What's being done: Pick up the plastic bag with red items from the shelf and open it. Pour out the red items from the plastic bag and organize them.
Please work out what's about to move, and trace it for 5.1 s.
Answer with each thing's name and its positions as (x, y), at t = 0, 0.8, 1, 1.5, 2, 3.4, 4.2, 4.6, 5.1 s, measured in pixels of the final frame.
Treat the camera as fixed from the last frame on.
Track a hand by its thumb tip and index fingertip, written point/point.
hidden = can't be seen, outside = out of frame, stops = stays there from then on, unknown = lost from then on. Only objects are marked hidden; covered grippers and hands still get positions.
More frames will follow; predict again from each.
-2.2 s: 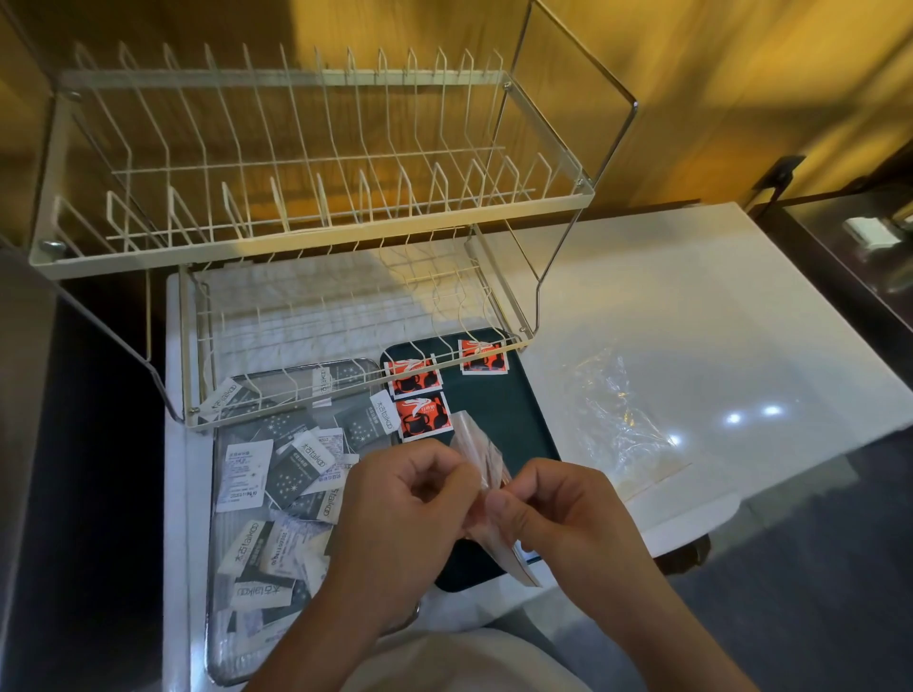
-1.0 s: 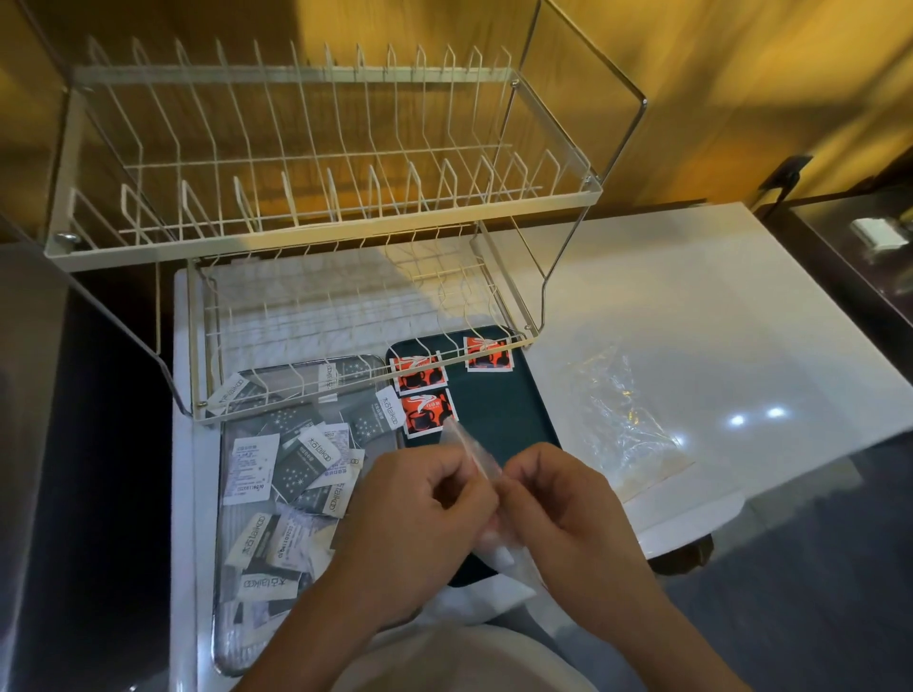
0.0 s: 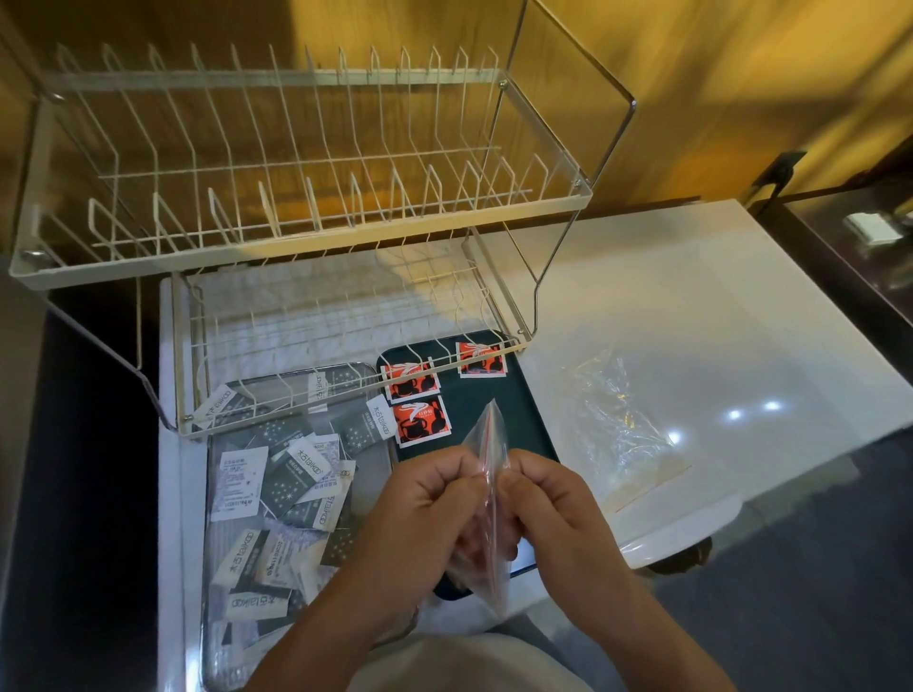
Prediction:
clear zip bag with red seal line: (485, 511) (476, 505) (485, 502) (485, 511) (507, 494) (493, 473) (494, 487) (486, 479) (505, 488)
bunch of red sachets: (478, 539) (479, 503) (479, 481) (466, 506) (486, 498) (498, 523) (498, 504) (485, 498) (502, 508)
left hand: (478, 480)/(493, 529) (453, 472)/(453, 517) (497, 494)/(460, 532) (415, 492)/(394, 522) (473, 541)/(457, 432) (492, 452)/(529, 483) (511, 487)/(513, 457) (493, 494)/(498, 466) (493, 502)/(514, 490)
right hand: (501, 472)/(500, 521) (515, 478)/(522, 529) (509, 494)/(514, 533) (575, 476)/(596, 525) (577, 469)/(598, 517) (507, 487)/(502, 473) (522, 486)/(508, 466) (508, 494)/(497, 463) (549, 485)/(541, 445)

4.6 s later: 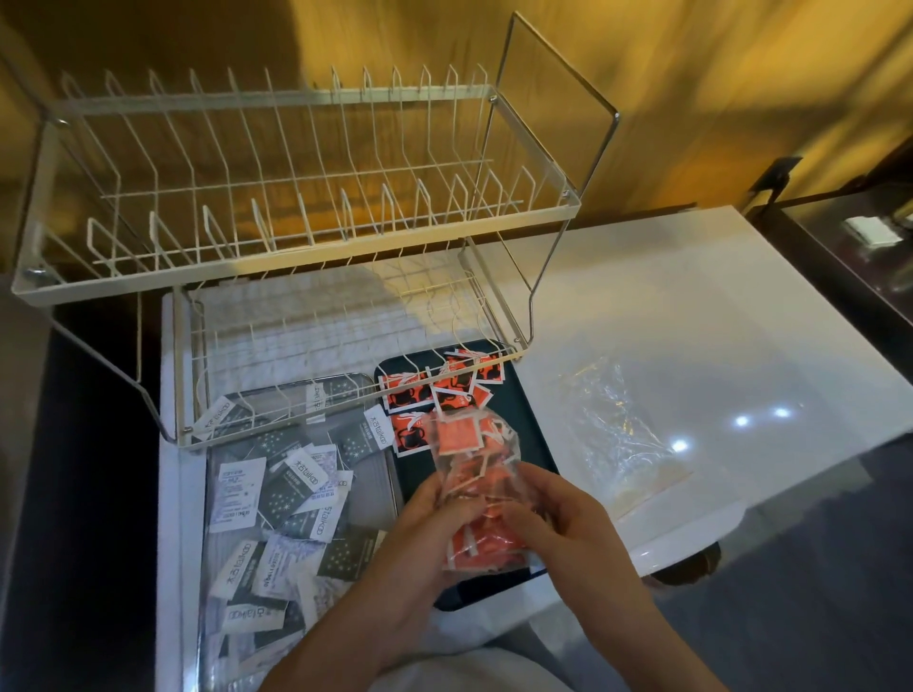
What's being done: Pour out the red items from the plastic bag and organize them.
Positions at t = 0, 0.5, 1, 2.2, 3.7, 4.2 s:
clear zip bag with red seal line: (481, 488) (498, 496) (528, 495) (495, 484) (500, 394) (489, 413)
bunch of red sachets: (481, 507) (495, 516) (528, 524) (480, 484) (455, 505) (455, 505)
left hand: (487, 503)/(494, 474) (485, 510)/(508, 498) (516, 529)/(532, 477) (479, 540)/(494, 457) (457, 448)/(457, 463) (457, 465)/(439, 484)
right hand: (503, 503)/(492, 471) (543, 492)/(534, 452) (572, 494)/(563, 451) (524, 500)/(523, 446) (535, 455)/(546, 408) (531, 474)/(524, 480)

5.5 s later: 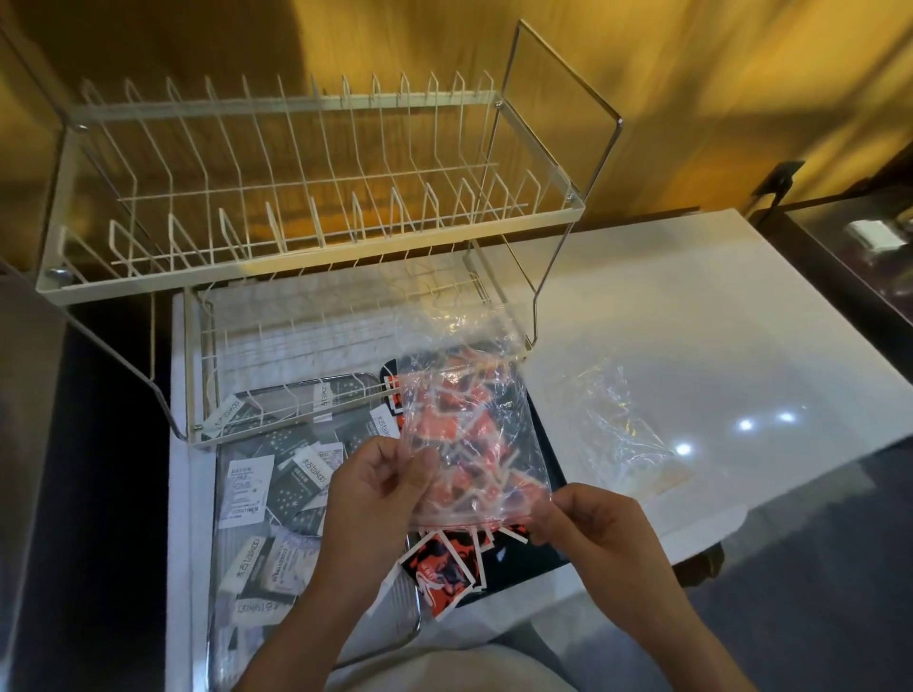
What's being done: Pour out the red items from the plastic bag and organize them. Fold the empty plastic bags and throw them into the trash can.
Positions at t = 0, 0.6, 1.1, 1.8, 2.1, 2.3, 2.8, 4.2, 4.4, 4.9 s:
clear zip bag with red seal line: (468, 421) (474, 425) (462, 436) (480, 442) (515, 461) (556, 465) (624, 501) (635, 448) (632, 452) (645, 443)
left hand: (431, 451)/(422, 472) (474, 478)/(480, 473) (504, 495)/(512, 527) (412, 472)/(437, 493) (360, 449)/(404, 477) (431, 480)/(453, 459) (582, 536)/(571, 494) (649, 425)/(605, 385) (635, 425)/(592, 390) (655, 438)/(600, 403)
right hand: (537, 499)/(532, 536) (543, 489)/(526, 514) (512, 504)/(506, 532) (545, 504)/(541, 542) (585, 499)/(592, 534) (639, 513)/(623, 539) (700, 449)/(670, 431) (627, 415)/(611, 380) (634, 410)/(609, 383) (653, 428)/(632, 393)

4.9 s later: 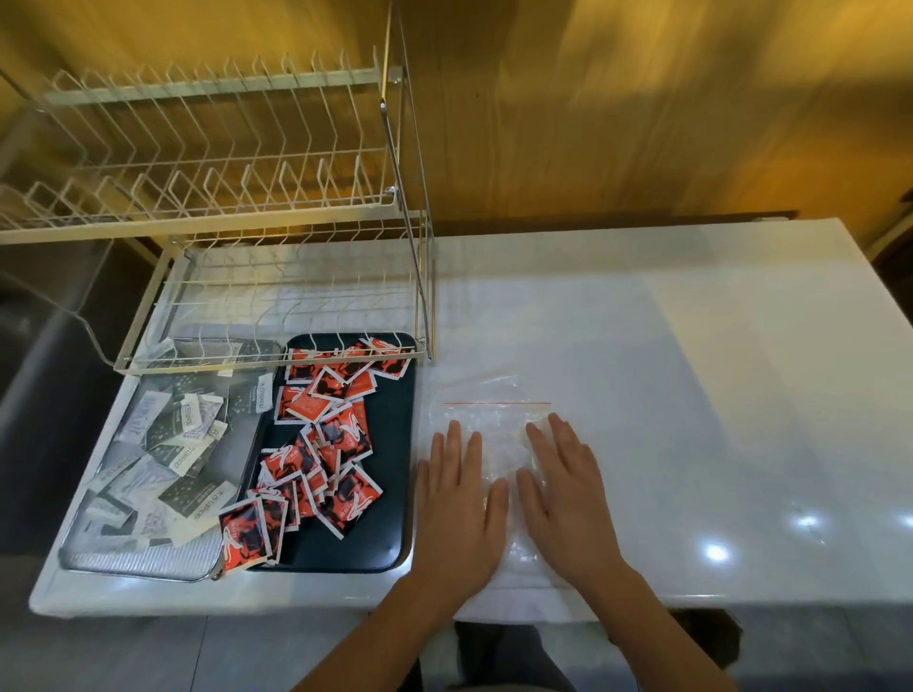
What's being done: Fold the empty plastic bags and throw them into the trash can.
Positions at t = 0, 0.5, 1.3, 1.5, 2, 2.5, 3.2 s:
clear zip bag with red seal line: (506, 482) (491, 483) (515, 601) (564, 680) outside outside (710, 657)
crinkled empty clear plastic bag: (496, 454) (496, 454) (499, 617) (545, 689) outside outside (713, 658)
left hand: (502, 479)/(475, 424) (493, 493)/(455, 434) (524, 551)/(523, 563) (579, 681)/(576, 666) outside outside (707, 666)/(705, 655)
right hand: (524, 469)/(531, 424) (509, 492)/(528, 440) (534, 593)/(541, 577) outside outside outside (712, 676)/(713, 668)

